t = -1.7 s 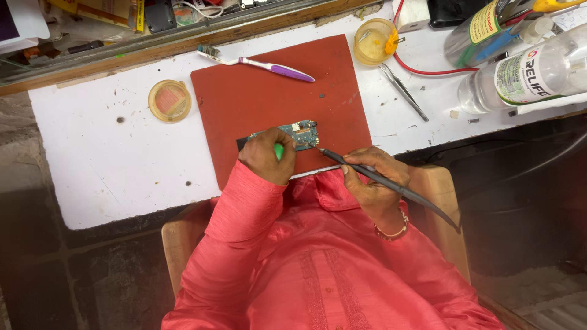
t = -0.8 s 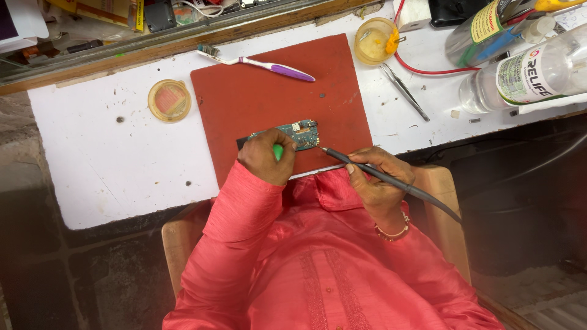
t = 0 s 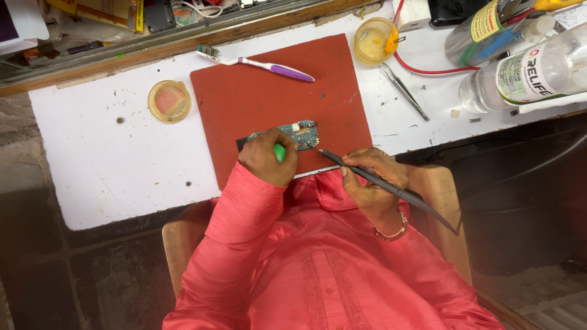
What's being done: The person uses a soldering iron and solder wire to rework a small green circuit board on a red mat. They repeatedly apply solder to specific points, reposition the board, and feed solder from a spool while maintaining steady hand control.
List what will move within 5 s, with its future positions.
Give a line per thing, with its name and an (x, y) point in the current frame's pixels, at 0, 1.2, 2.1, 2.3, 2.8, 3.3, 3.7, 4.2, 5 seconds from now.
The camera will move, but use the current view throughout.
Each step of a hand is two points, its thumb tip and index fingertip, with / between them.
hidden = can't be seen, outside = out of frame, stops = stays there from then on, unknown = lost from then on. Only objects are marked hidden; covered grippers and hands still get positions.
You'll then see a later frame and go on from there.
dark grey soldering iron: (371, 178) (371, 178) (371, 176) (371, 176) (374, 174) (375, 171) (379, 153) stops
right hand: (344, 165)/(348, 159) (344, 165)/(349, 158) (343, 165)/(347, 159) (344, 164)/(347, 158) (347, 163)/(351, 158) (348, 162)/(350, 156) (348, 152)/(351, 146) stops

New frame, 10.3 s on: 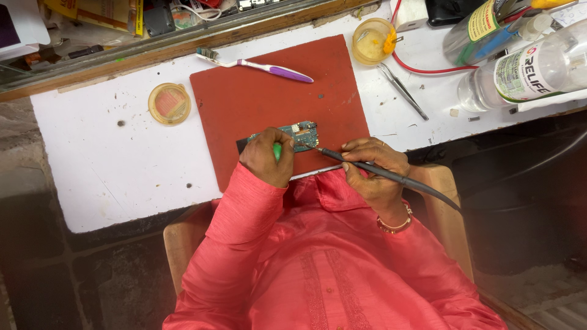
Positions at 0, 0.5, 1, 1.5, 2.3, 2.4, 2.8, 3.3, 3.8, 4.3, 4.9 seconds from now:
dark grey soldering iron: (371, 169) (373, 167) (384, 158) (388, 157) (387, 156) (388, 156) (389, 158) (385, 159) (379, 154) (374, 147) (371, 147)
green solder wire spool: (277, 150) (275, 150) (214, 146) (118, 155) (124, 140) (126, 133) (136, 142) stops
green circuit board: (287, 137) (287, 137) (287, 137) (287, 137) (287, 137) (287, 137) (287, 137) (286, 139) (277, 129) stops
left hand: (289, 143)/(285, 145) (287, 140)/(283, 142) (229, 130)/(225, 127) (112, 129)/(110, 128) (124, 106)/(120, 107) (137, 110)/(130, 112) (260, 159)/(232, 127) (274, 156)/(260, 131) (265, 149)/(252, 112) stops
right hand: (343, 162)/(347, 155) (345, 160)/(350, 154) (359, 153)/(365, 145) (362, 152)/(369, 143) (362, 151)/(368, 143) (363, 151)/(369, 143) (364, 153)/(370, 146) (360, 158)/(364, 150) (352, 151)/(355, 145) (347, 145)/(349, 138) (343, 145)/(346, 139)

